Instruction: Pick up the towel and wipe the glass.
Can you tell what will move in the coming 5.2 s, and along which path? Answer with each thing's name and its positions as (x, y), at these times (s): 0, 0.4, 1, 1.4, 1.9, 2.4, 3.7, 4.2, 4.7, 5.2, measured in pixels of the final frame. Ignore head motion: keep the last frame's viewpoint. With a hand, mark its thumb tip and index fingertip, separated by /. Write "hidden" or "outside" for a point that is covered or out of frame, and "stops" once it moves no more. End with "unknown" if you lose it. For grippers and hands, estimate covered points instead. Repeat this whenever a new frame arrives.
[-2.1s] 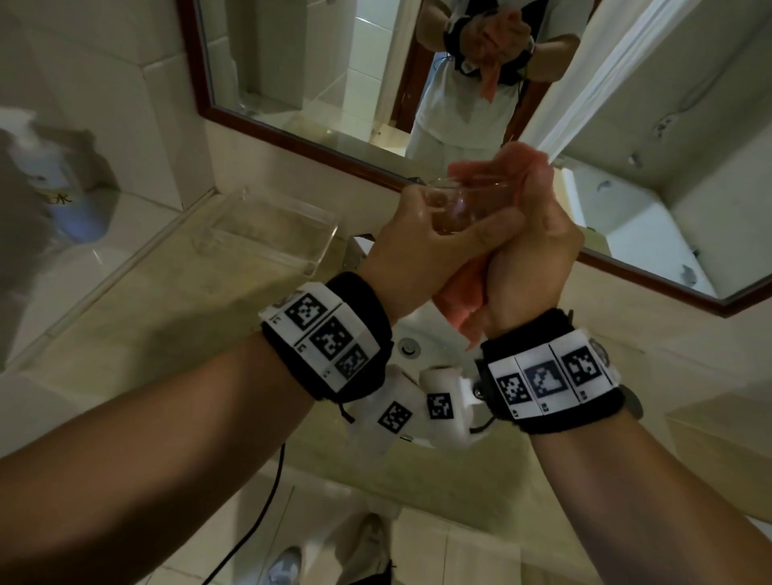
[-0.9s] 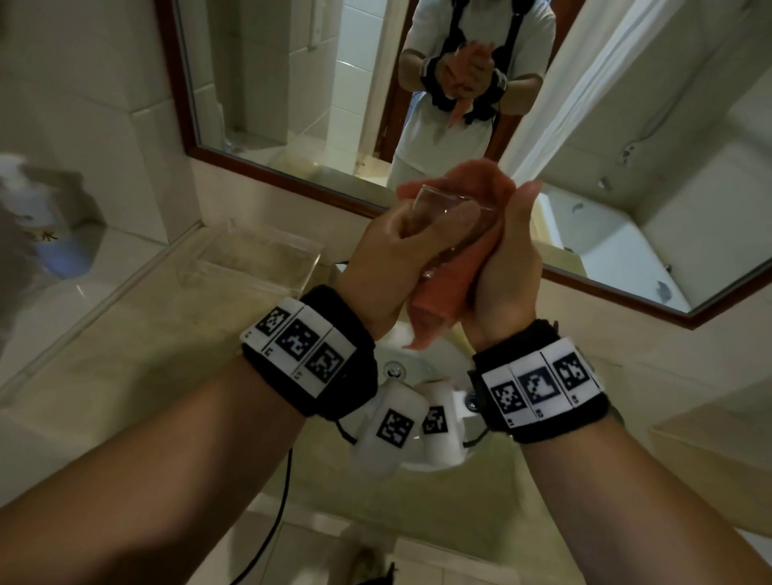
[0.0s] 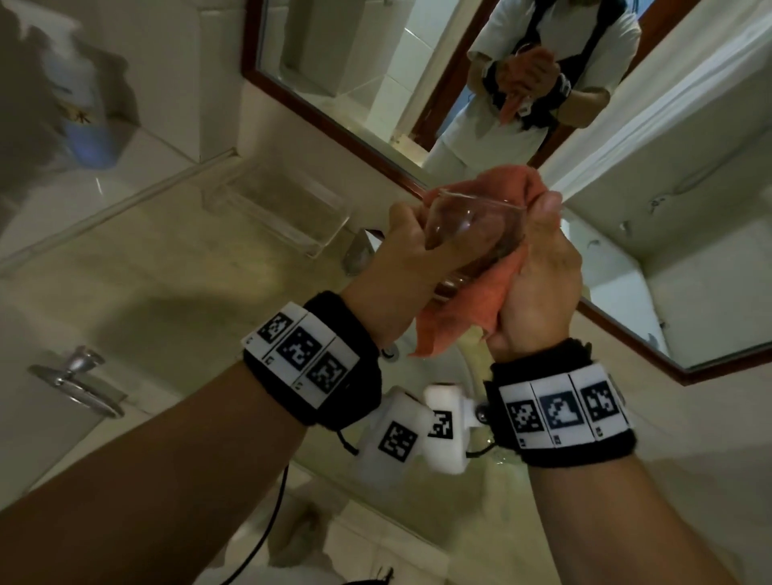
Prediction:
orange-red towel: (485, 265) (494, 252) (532, 254) (516, 241) (497, 303) (532, 291) (545, 288) (570, 284) (553, 287) (570, 302)
clear drinking glass: (470, 241) (481, 236) (502, 247) (469, 247) (487, 248) (506, 242) (515, 233) (548, 238) (545, 247) (546, 250)
left hand: (485, 225)/(448, 221) (501, 187)/(482, 213) (483, 205)/(504, 231) (487, 167)/(499, 231) (539, 246)/(505, 227) (534, 222)/(521, 207) (535, 210)/(513, 208) (559, 204)/(541, 214) (536, 216)/(563, 263) (545, 202)/(551, 259)
right hand: (554, 203)/(489, 211) (567, 197)/(502, 205) (594, 187)/(549, 209) (583, 180)/(485, 233) (490, 301)/(472, 275) (581, 213)/(527, 216) (581, 219)/(557, 223) (604, 232)/(587, 234) (547, 299)/(569, 289) (573, 301)/(589, 315)

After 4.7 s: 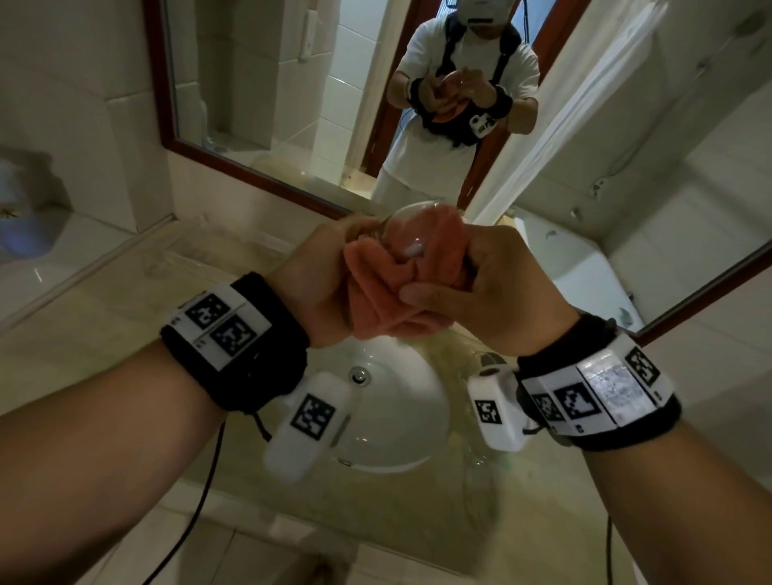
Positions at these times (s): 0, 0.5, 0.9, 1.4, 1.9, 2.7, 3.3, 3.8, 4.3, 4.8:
orange-red towel: (404, 280) (422, 290) (424, 286) (423, 269) (403, 274) (450, 308) (554, 352) (622, 494) (628, 493) (643, 501)
clear drinking glass: (410, 247) (417, 249) (404, 243) (392, 230) (399, 236) (429, 260) (455, 306) (607, 371) (604, 417) (578, 424)
left hand: (391, 222)/(433, 258) (399, 210)/(428, 256) (408, 199)/(404, 222) (396, 198)/(399, 209) (384, 205)/(400, 228) (424, 229)/(427, 253) (446, 269)/(458, 298) (637, 356)/(604, 350) (627, 425)/(610, 404) (594, 434)/(586, 415)
right hand: (398, 291)/(420, 279) (419, 288)/(444, 297) (443, 222)/(425, 238) (431, 201)/(419, 230) (396, 249)/(404, 256) (462, 237)/(447, 270) (582, 321)/(587, 346) (622, 461)/(623, 462) (633, 495)/(639, 500) (646, 498)/(646, 500)

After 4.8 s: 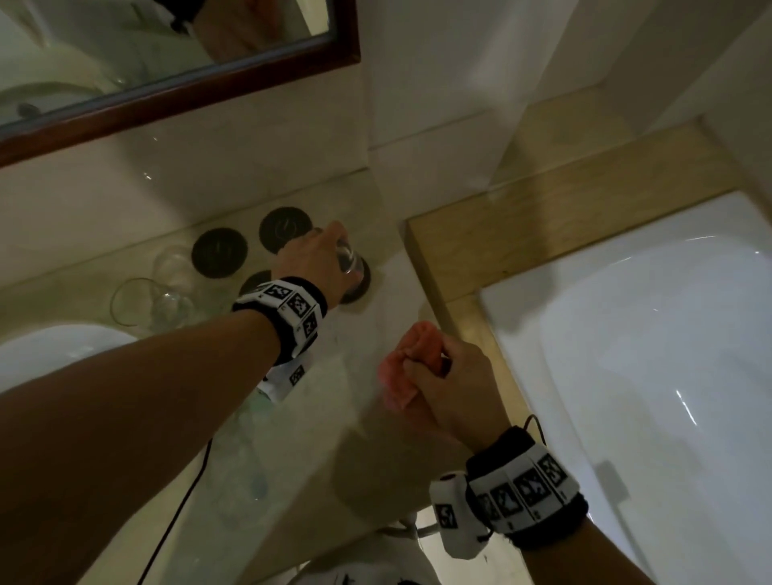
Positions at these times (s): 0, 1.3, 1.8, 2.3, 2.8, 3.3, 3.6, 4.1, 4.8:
orange-red towel: (410, 372) (229, 402) (236, 420) (289, 420) (318, 419) (249, 451) (223, 459) (189, 439) (120, 411)
clear drinking glass: (345, 265) (308, 282) stops
clear drinking glass: (254, 413) (254, 413) (235, 401) (265, 412) (292, 417) (295, 399) (291, 391) (246, 393) (182, 368)
left hand: (362, 273)/(343, 248) (201, 445)/(200, 395) (200, 458)/(198, 387) (221, 458)/(220, 400) (271, 454)/(273, 396) (277, 480)/(285, 410) (264, 477)/(272, 387) (175, 451)/(222, 393) (58, 373)/(112, 401)
right hand: (414, 363)/(416, 364) (226, 375)/(213, 371) (236, 390)/(222, 390) (289, 392)/(288, 383) (322, 405)/(314, 406) (236, 475)/(241, 486) (237, 455)/(237, 451) (178, 499)/(166, 444) (89, 464)/(120, 386)

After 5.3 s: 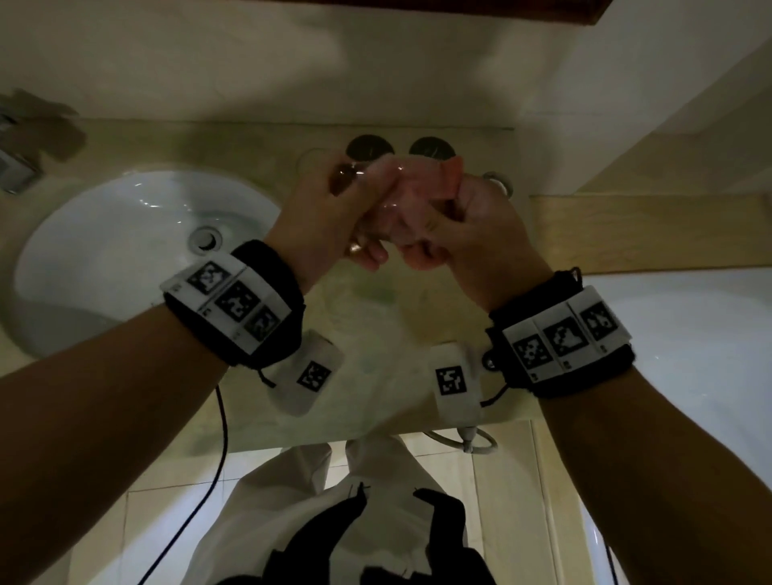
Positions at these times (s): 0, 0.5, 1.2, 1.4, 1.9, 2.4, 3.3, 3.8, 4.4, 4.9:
orange-red towel: (416, 205) (420, 221) (419, 212) (400, 197) (420, 192) (408, 206) (441, 131) outside outside (261, 67)
clear drinking glass: (396, 201) (392, 200) (388, 196) (385, 201) (356, 184) (365, 178) (368, 156) outside outside (188, 80)
left hand: (394, 162)/(388, 182) (414, 203)/(384, 171) (392, 211)/(372, 167) (357, 142)/(382, 206) (352, 143)/(346, 168) (379, 169)/(363, 143) (380, 136)/(392, 143) outside outside outside/(197, 23)
right hand: (400, 201)/(390, 186) (424, 166)/(400, 181) (395, 228)/(396, 178) (383, 252)/(376, 186) (409, 215)/(393, 168) (381, 203)/(370, 175) (466, 70)/(426, 86) outside outside outside

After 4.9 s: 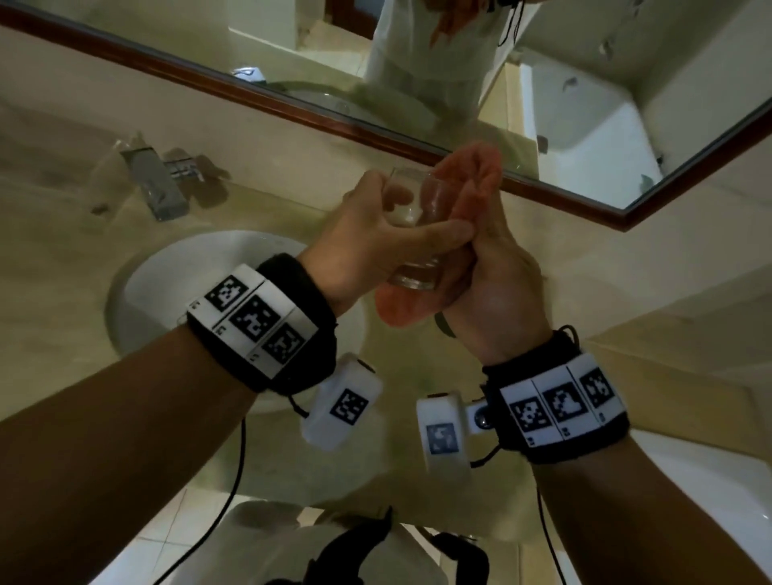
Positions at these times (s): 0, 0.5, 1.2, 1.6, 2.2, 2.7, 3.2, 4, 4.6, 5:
orange-red towel: (452, 229) (497, 277) (548, 306) (535, 338) (560, 317) (539, 325) (539, 302) (542, 288) (542, 294) (553, 362)
clear drinking glass: (419, 229) (486, 257) (524, 268) (523, 255) (525, 254) (522, 277) (522, 260) (522, 263) (523, 271) (492, 324)
left hand: (487, 217)/(437, 206) (506, 213)/(480, 238) (553, 245)/(512, 254) (572, 269)/(503, 236) (506, 228)/(520, 222) (586, 297)/(526, 255) (587, 283)/(499, 235) (571, 291)/(514, 243) (565, 304)/(510, 250) (513, 355)/(497, 306)
right hand: (482, 191)/(457, 175) (551, 235)/(484, 220) (532, 306)/(532, 276) (545, 325)/(537, 304) (564, 313)/(566, 295) (547, 313)/(542, 283) (541, 297)/(538, 255) (549, 291)/(528, 255) (549, 302)/(529, 271) (556, 363)/(556, 341)

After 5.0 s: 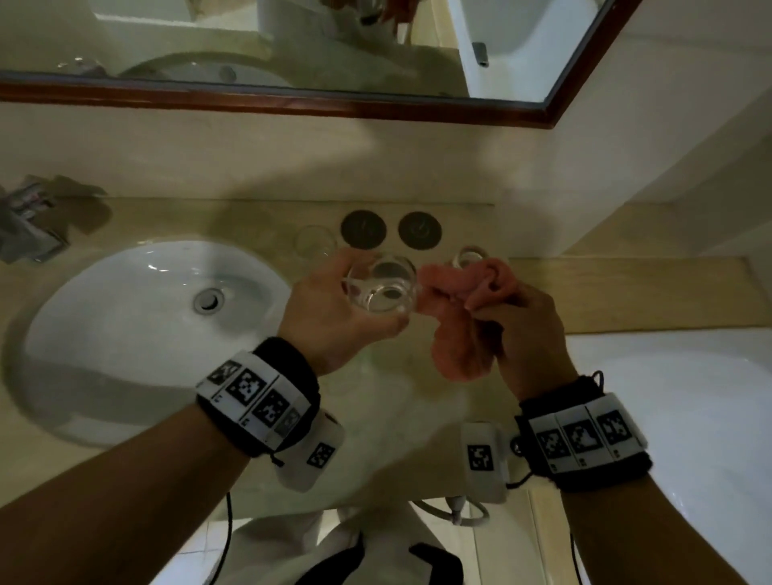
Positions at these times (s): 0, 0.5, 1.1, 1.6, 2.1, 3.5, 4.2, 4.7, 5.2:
orange-red towel: (464, 311) (523, 345) (532, 338) (516, 334) (512, 331) (493, 321) (423, 317) (385, 297) (252, 304)
clear drinking glass: (382, 287) (410, 261) (418, 251) (427, 227) (415, 240) (405, 262) (392, 264) (392, 264) hidden
clear drinking glass: hidden hidden hidden hidden hidden hidden (332, 292) (328, 297) (237, 318)
left hand: (412, 317)/(385, 264) (435, 284)/(398, 248) (440, 267)/(404, 235) (433, 206)/(431, 221) (438, 239)/(410, 225) (412, 265)/(391, 232) (339, 320)/(328, 285) (338, 327)/(325, 319) (264, 334)/(248, 298)
right hand: (471, 310)/(460, 287) (529, 339)/(519, 311) (531, 330)/(526, 302) (521, 331)/(512, 304) (516, 324)/(502, 300) (498, 321)/(485, 293) (433, 318)/(420, 302) (383, 308)/(374, 298) (258, 325)/(242, 295)

